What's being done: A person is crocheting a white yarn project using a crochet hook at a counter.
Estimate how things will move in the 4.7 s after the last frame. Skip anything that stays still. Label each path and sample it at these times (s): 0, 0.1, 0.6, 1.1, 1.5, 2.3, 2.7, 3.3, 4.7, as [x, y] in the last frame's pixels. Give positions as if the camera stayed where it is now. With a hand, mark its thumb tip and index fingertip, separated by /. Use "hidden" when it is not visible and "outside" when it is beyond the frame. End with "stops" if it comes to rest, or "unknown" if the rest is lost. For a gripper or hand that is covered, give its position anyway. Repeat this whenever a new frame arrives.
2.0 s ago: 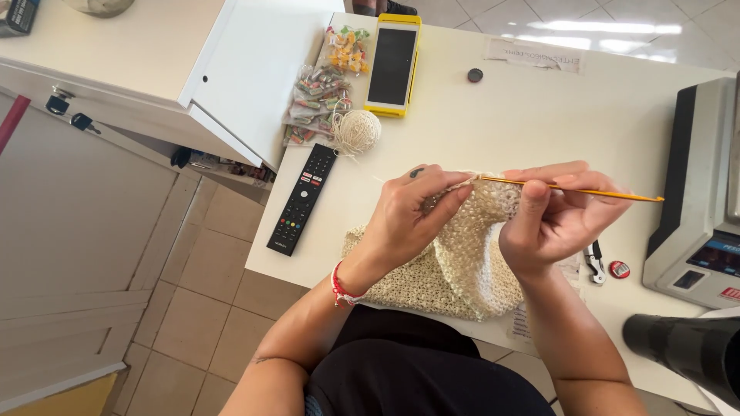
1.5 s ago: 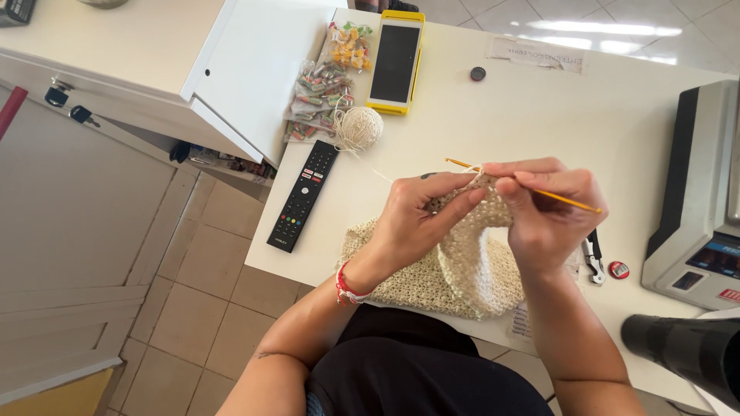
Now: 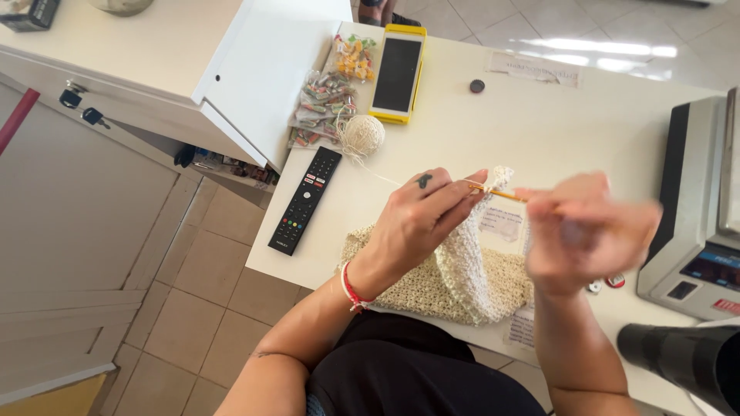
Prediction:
orange crochet hook: [546, 201] [532, 228] [559, 177] [535, 174] [576, 200] [567, 173] [547, 192] [544, 176] [568, 169]
cream crocheted piece: [451, 266] [449, 265] [440, 280] [447, 274] [449, 272] [452, 269] [447, 268] stops
left hand: [478, 198]/[485, 174] [477, 194]/[482, 177] [470, 239]/[477, 240] [472, 234]/[475, 230] [479, 220]/[484, 214] [471, 201]/[478, 200] [470, 193]/[481, 164] [473, 222]/[485, 220] [482, 207]/[470, 202]
right hand: [533, 196]/[556, 207] [510, 207]/[536, 233] [544, 188]/[580, 161] [529, 171]/[553, 157] [547, 194]/[595, 195] [550, 167]/[596, 155] [526, 185]/[571, 188] [532, 179]/[572, 153] [564, 168]/[566, 164]

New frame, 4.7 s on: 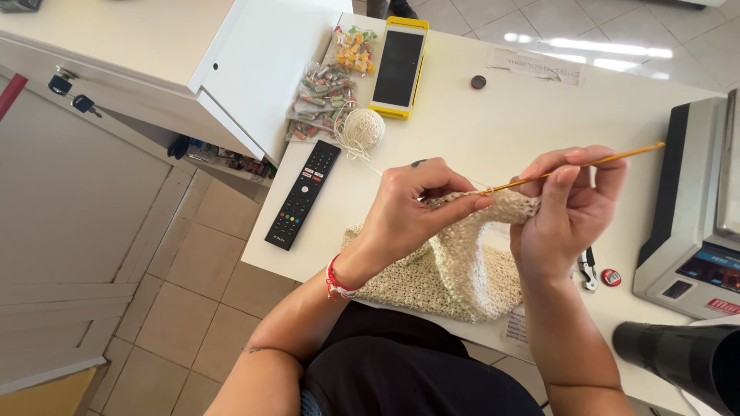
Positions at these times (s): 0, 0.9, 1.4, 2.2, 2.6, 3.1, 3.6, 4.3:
orange crochet hook: [573, 168] [587, 170] [524, 217] [585, 167] [571, 174] [527, 216] [586, 180] [513, 184]
cream crocheted piece: [449, 266] [449, 265] [450, 265] [459, 269] [456, 265] [449, 265] [448, 265] [439, 242]
left hand: [486, 204]/[474, 200] [487, 202]/[500, 196] [485, 189]/[481, 180] [491, 216]/[504, 219] [491, 207]/[478, 206] [485, 198]/[474, 191] [478, 205]/[488, 197] [472, 181]/[480, 167]
right hand: [570, 167]/[572, 163] [592, 162]/[606, 153] [499, 198]/[522, 212] [599, 162]/[593, 152] [577, 166]/[578, 170] [499, 204]/[528, 214] [592, 172]/[595, 174] [511, 175]/[496, 190]

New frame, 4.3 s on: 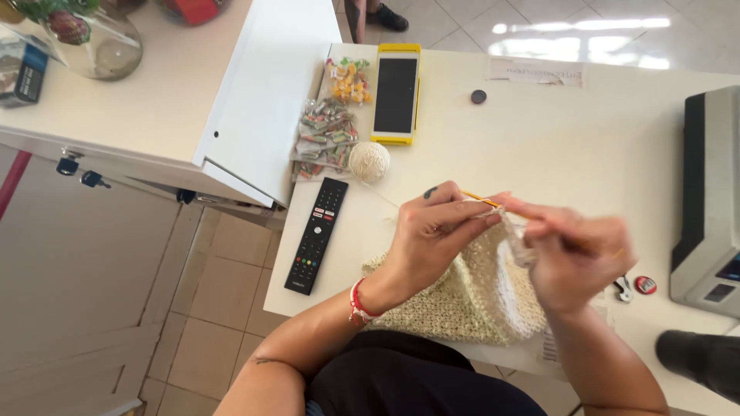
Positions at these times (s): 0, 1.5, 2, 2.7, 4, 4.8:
orange crochet hook: [534, 222] [548, 249] [602, 202] [537, 246] [559, 221] [528, 199]
cream crocheted piece: [465, 289] [474, 295] [477, 295] [469, 302] stops
left hand: [491, 223]/[497, 208] [506, 221]/[485, 228] [505, 231]/[512, 233] [501, 218]/[493, 218] [506, 247]/[513, 220] [499, 257]/[492, 255]
right hand: [531, 212]/[518, 230] [537, 241]/[558, 240] [618, 197]/[624, 194] [519, 234]/[520, 249] [573, 225]/[580, 219] [541, 184]/[535, 187]

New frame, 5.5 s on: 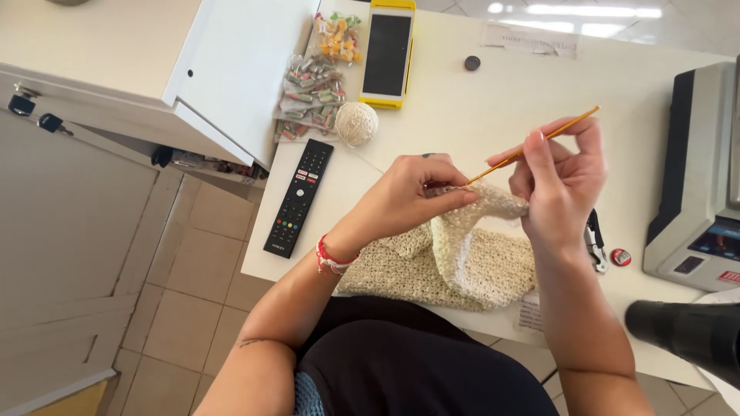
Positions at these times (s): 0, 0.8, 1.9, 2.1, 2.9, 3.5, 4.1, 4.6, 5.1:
orange crochet hook: [533, 146] [523, 183] [531, 208] [557, 185] [567, 149] [583, 187] [526, 193] [574, 154] [526, 185]
left hand: [470, 203]/[472, 195] [483, 183]/[483, 166] [496, 189]/[502, 166] [501, 200]/[506, 166] [493, 198]/[501, 193] [495, 183]/[478, 179] [492, 184]/[488, 163] [485, 187]/[494, 171] [487, 174]/[494, 152]
right hand: [536, 131]/[549, 133] [516, 170]/[520, 197] [530, 202]/[531, 215] [563, 186]/[580, 185] [586, 128]/[580, 135] [579, 182]/[613, 185] [523, 192]/[547, 194] [584, 143]/[589, 145] [535, 176]/[514, 184]

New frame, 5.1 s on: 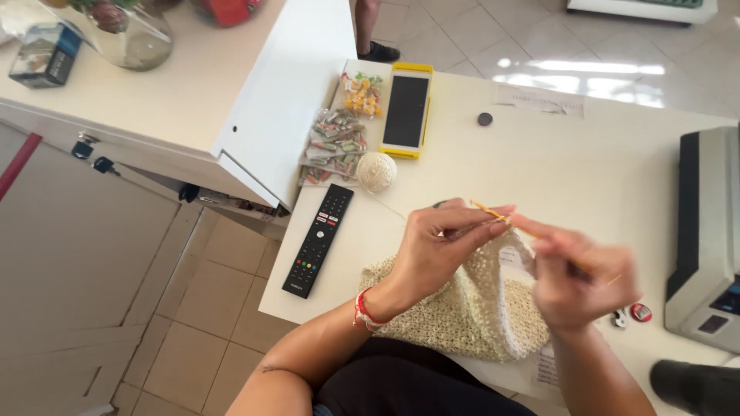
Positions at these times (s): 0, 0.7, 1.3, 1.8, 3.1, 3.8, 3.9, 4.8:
orange crochet hook: [539, 240] [559, 203] [577, 230] [574, 210] [531, 279] [574, 222] [563, 219] [507, 225]
cream crocheted piece: [467, 306] [481, 301] [482, 294] [471, 297] [467, 305] [477, 308] [484, 309] [462, 313]
left hand: [501, 229]/[507, 209] [509, 247]/[513, 248] [504, 232]/[486, 235] [497, 232]/[503, 230] [499, 238]/[491, 235] [503, 267]/[512, 269] [504, 265]/[511, 267] [466, 245]/[462, 258]
right hand: [547, 233]/[528, 239] [581, 185]/[572, 192] [575, 231]/[568, 224] [589, 202]/[592, 210] [527, 276]/[552, 289] [592, 202]/[591, 195] [578, 200]/[580, 198] [461, 260]/[463, 249]

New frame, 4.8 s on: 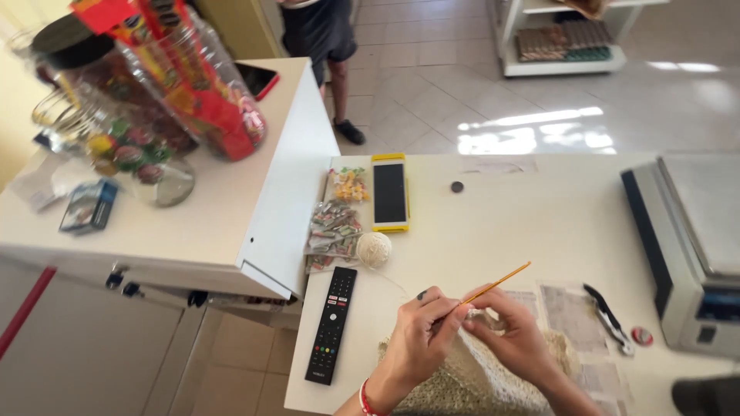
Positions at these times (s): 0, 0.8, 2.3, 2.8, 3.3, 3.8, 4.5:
orange crochet hook: [494, 284] [509, 258] [492, 238] [514, 240] [501, 280] [530, 240] [520, 265]
cream crocheted piece: [476, 372] [477, 355] [455, 324] [464, 324] [468, 326] [462, 327] [461, 335]
left hand: [464, 308]/[464, 320] [472, 285]/[471, 296] [454, 273]/[449, 261] [463, 277]/[460, 273] [468, 270]/[464, 265] [469, 282]/[472, 264] [482, 291]/[480, 285]
right hand: [464, 322]/[464, 312] [516, 275]/[516, 259] [482, 236]/[488, 235] [508, 236]/[517, 234] [481, 277]/[497, 285] [521, 239]/[545, 227] [515, 267]/[529, 262]

